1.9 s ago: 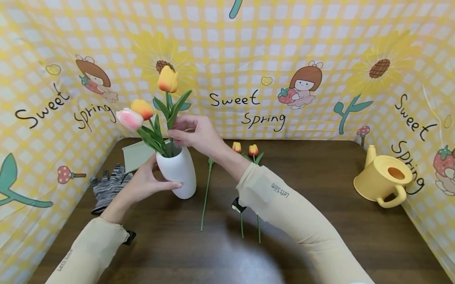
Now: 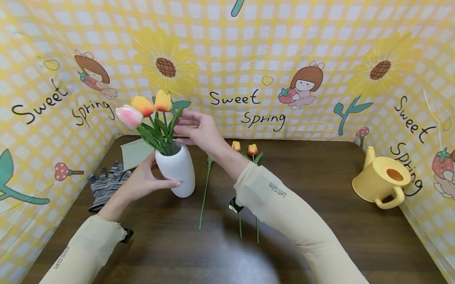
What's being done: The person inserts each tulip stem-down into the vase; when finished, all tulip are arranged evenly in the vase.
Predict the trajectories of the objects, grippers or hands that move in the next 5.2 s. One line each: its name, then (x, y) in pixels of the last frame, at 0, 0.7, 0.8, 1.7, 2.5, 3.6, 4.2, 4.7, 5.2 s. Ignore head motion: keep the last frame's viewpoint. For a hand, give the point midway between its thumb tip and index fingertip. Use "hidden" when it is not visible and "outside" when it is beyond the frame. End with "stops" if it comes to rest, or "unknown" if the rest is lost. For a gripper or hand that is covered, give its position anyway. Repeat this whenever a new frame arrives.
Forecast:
yellow-orange tulip: (255, 159) (255, 159) (255, 159) (255, 159) (255, 159) (256, 184) (256, 185) (256, 185) (261, 185)
right hand: (169, 121) (193, 121) (202, 123) (250, 174) (248, 181) (246, 184) (246, 185) (246, 184) (251, 182)

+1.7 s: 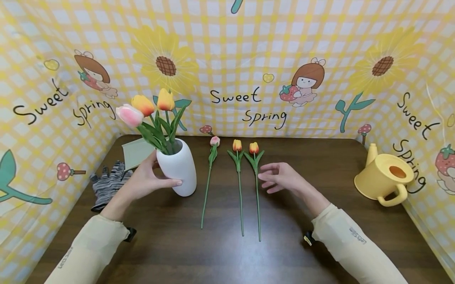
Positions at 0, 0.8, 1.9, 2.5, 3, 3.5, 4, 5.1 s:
yellow-orange tulip: (257, 182) (257, 182) (257, 183) (257, 183) (258, 184) (263, 184) (272, 158) (276, 119)
right hand: (252, 172) (249, 180) (247, 182) (248, 183) (248, 182) (252, 180) (261, 157) (250, 129)

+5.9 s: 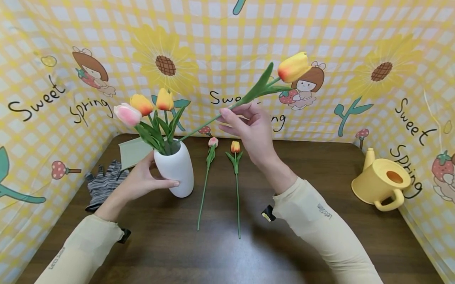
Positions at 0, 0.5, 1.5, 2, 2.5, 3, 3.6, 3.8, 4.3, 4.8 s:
yellow-orange tulip: (242, 103) (215, 105) (181, 127) (176, 131) stops
right hand: (218, 113) (195, 120) (170, 141) (175, 140) (197, 142) (218, 155) (230, 172) (229, 175) (228, 178) (229, 181)

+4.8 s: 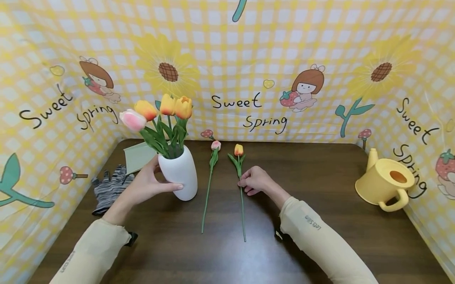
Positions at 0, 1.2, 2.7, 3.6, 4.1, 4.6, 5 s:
yellow-orange tulip: (241, 183) (249, 174) (259, 155) (262, 129) (251, 122) (231, 123) (214, 127)
right hand: (231, 183) (241, 172) (251, 154) (242, 132) (226, 128) (207, 131) (194, 135)

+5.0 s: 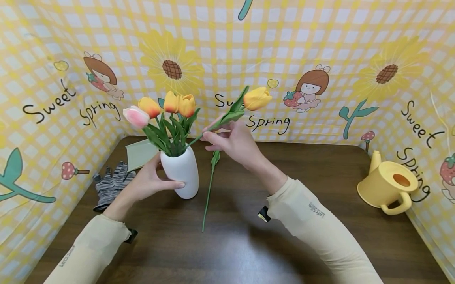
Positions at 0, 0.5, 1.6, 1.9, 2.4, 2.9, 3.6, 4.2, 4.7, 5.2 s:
yellow-orange tulip: (218, 125) (202, 128) (189, 136) stops
right hand: (198, 133) (186, 140) (180, 150) (184, 149) (197, 155) (204, 165) (204, 175) (206, 177) (206, 176) (212, 172)

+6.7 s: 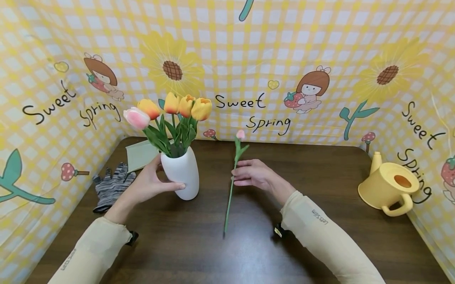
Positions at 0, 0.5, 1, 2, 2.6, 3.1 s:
pink tulip: (234, 173) (245, 165) (254, 165) (253, 139) (244, 139) (222, 137)
right hand: (227, 168) (235, 165) (243, 163) (231, 141) (220, 142) (197, 141)

